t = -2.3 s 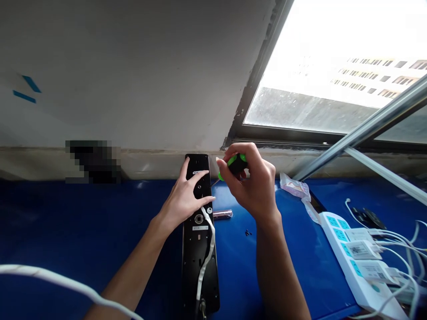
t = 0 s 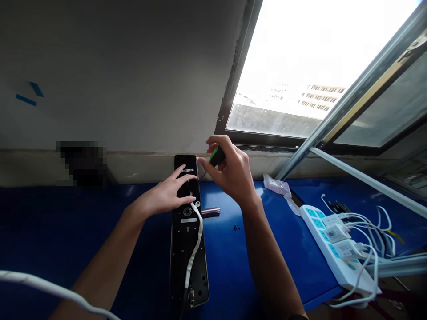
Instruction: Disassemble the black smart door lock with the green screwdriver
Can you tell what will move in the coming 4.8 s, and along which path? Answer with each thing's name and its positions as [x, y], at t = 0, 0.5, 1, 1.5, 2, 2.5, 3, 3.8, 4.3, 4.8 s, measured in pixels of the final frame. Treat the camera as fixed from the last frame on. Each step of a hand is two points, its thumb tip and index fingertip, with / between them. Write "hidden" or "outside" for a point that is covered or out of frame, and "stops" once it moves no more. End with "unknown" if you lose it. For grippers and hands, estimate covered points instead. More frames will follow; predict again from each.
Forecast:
right hand: [204, 161]/[206, 146] [206, 163]/[206, 142] [211, 161]/[212, 143] [213, 164]/[211, 135] [213, 161]/[212, 137] [214, 164]/[210, 141] [214, 167]/[211, 142] [212, 164]/[211, 144] [212, 163]/[211, 146] [220, 162]/[218, 143]

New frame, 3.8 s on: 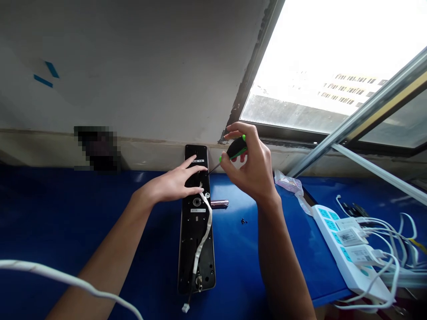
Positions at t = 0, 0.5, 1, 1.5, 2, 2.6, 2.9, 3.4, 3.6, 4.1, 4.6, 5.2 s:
green and black screwdriver: [231, 152] [233, 152] [238, 148] [234, 149] [234, 149] [233, 151] [231, 154] [231, 154] [234, 152] [234, 151] [239, 150] [241, 151]
left hand: [204, 190]/[206, 169] [204, 191]/[204, 167] [204, 187]/[204, 167] [206, 184]/[205, 171] [211, 184]/[206, 175] [211, 183]/[206, 175] [211, 183]/[207, 175] [210, 184]/[206, 175] [209, 184]/[206, 176] [208, 181]/[206, 174] [206, 175]/[207, 177] [208, 173]/[210, 176]
right hand: [226, 154]/[227, 132] [227, 153]/[228, 134] [236, 152]/[236, 131] [232, 155]/[230, 136] [230, 151]/[230, 136] [228, 153]/[226, 136] [225, 155]/[224, 133] [228, 157]/[225, 131] [229, 154]/[226, 135] [234, 154]/[228, 134] [239, 155]/[231, 134] [240, 155]/[233, 133]

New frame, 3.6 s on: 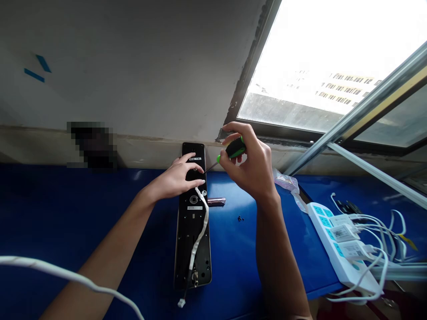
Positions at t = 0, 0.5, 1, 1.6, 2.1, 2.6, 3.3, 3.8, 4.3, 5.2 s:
green and black screwdriver: [230, 150] [229, 149] [237, 149] [240, 150] [241, 150] [272, 187] [297, 196] [300, 197] [298, 195] [269, 181]
left hand: [206, 182]/[203, 174] [204, 180]/[203, 172] [203, 173]/[204, 175] [204, 171]/[207, 174] [208, 170]/[210, 172] [233, 192]/[233, 194] [247, 213]/[248, 216] [244, 214]/[244, 217] [241, 212]/[246, 221] [222, 196]/[222, 194]
right hand: [225, 152]/[222, 133] [230, 152]/[223, 132] [235, 153]/[227, 132] [236, 153]/[228, 131] [239, 153]/[230, 130] [266, 188]/[254, 169] [285, 194]/[274, 176] [289, 195]/[277, 177] [287, 194]/[275, 176] [258, 181]/[253, 167]

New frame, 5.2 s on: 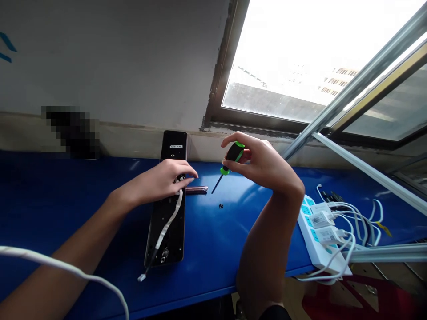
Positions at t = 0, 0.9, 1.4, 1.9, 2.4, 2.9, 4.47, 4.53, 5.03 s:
green and black screwdriver: [230, 161] [207, 185] [201, 197] [199, 203] stops
long black lock back plate: [169, 203] [169, 203] [169, 203] [169, 203] [169, 203] [177, 188] [236, 204] stops
white wrapped connector cable: [168, 224] [168, 224] [168, 224] [169, 219] [168, 218] [191, 202] [204, 206] stops
left hand: [194, 180]/[198, 180] [174, 184]/[181, 184] [173, 185]/[180, 183] [167, 177]/[172, 177] [156, 171]/[157, 174] [166, 147]/[174, 143] [219, 193]/[215, 192] stops
right hand: [226, 165]/[222, 151] [206, 187]/[208, 181] [194, 197]/[201, 193] [191, 176]/[194, 174] [165, 158]/[168, 159] [182, 146]/[183, 148] [224, 176]/[224, 173] [224, 175]/[223, 172] [226, 174]/[227, 170]

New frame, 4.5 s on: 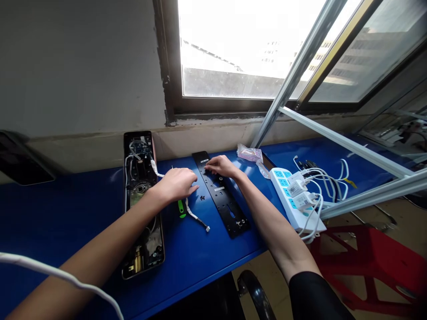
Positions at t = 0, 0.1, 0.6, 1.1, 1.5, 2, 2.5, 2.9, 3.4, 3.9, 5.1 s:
white wrapped connector cable: [185, 204] [186, 203] [187, 205] [151, 207] [137, 193] [162, 187] [147, 183] [145, 184] [154, 194] [197, 193] [203, 179]
left hand: [198, 187]/[195, 187] [198, 186]/[195, 187] [197, 185]/[193, 187] [153, 177]/[147, 181] [130, 149]/[141, 149] [142, 163]/[139, 147] [143, 164]/[139, 148] [143, 165]/[141, 150] [135, 157]/[145, 153] [165, 168]/[171, 166] [191, 193]/[192, 189]
right hand: [204, 169]/[204, 166] [204, 168]/[203, 165] [205, 166]/[206, 161] [164, 163]/[162, 152] [141, 156]/[145, 154] [140, 150]/[148, 154] [144, 151]/[143, 153] [144, 148]/[140, 153] [142, 161]/[158, 168] [197, 170]/[188, 182] [209, 187]/[208, 187]

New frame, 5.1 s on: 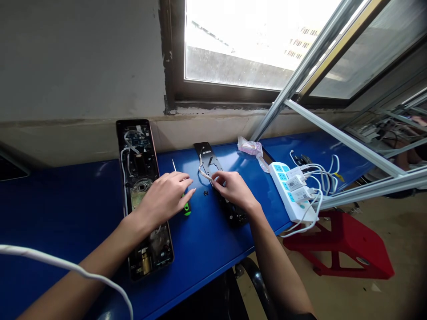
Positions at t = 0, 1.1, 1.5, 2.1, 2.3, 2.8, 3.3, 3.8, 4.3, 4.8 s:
white wrapped connector cable: [206, 174] [219, 197] stops
small square metal plate: [139, 195] [139, 200] [139, 196] [196, 184] [198, 183] [198, 183] [196, 182] [196, 182] [196, 182] hidden
left hand: [196, 190]/[195, 185] [124, 170]/[139, 169] [127, 160]/[142, 158] [177, 178]/[182, 177] [179, 180]/[184, 178] [178, 181]/[183, 180] [178, 182]/[183, 181] [178, 184]/[184, 181] [147, 172]/[157, 174] [137, 171]/[152, 174]
right hand: [213, 182]/[211, 183] [136, 195]/[136, 187] [145, 188]/[142, 179] [193, 180]/[193, 177] [197, 179]/[197, 177] [195, 179]/[195, 174] [202, 176]/[204, 170] [200, 172]/[203, 167] [165, 183]/[163, 179] [139, 195]/[139, 189]

